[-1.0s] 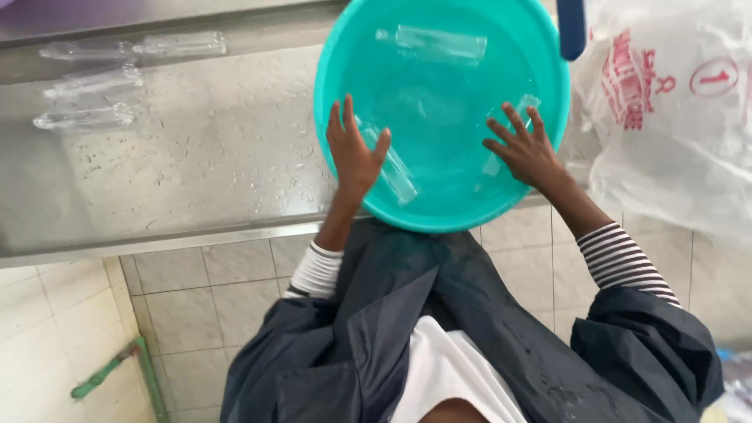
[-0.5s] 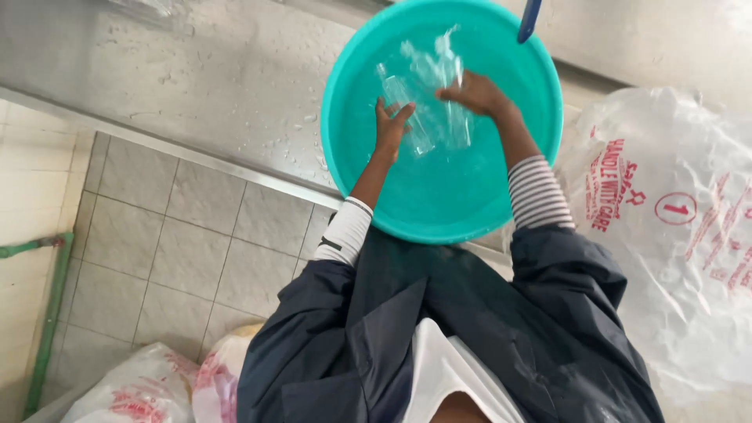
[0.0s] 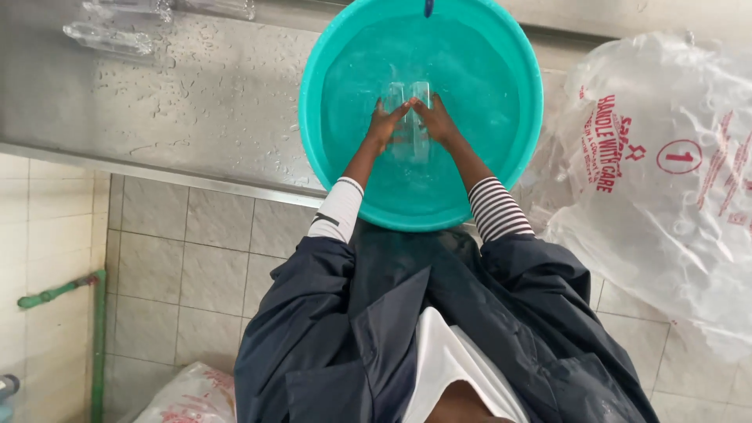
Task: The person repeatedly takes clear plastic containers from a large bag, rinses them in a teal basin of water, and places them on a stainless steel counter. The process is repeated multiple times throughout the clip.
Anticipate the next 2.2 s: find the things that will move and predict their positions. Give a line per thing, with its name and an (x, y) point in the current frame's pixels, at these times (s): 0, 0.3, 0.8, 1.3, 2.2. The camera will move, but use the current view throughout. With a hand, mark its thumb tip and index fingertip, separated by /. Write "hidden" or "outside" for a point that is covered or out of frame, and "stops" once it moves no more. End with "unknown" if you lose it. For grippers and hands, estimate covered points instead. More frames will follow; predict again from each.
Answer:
bunch of clear plastic bottles: (408, 118) (404, 117) (406, 121) (423, 65) (393, 140)
left hand: (412, 102)/(381, 99) (409, 103)/(382, 96) (397, 111)/(390, 104) (427, 94)/(409, 48) (362, 114)/(383, 130)
right hand: (408, 100)/(425, 94) (403, 98)/(431, 95) (412, 107)/(434, 100) (430, 82)/(455, 48) (382, 90)/(401, 104)

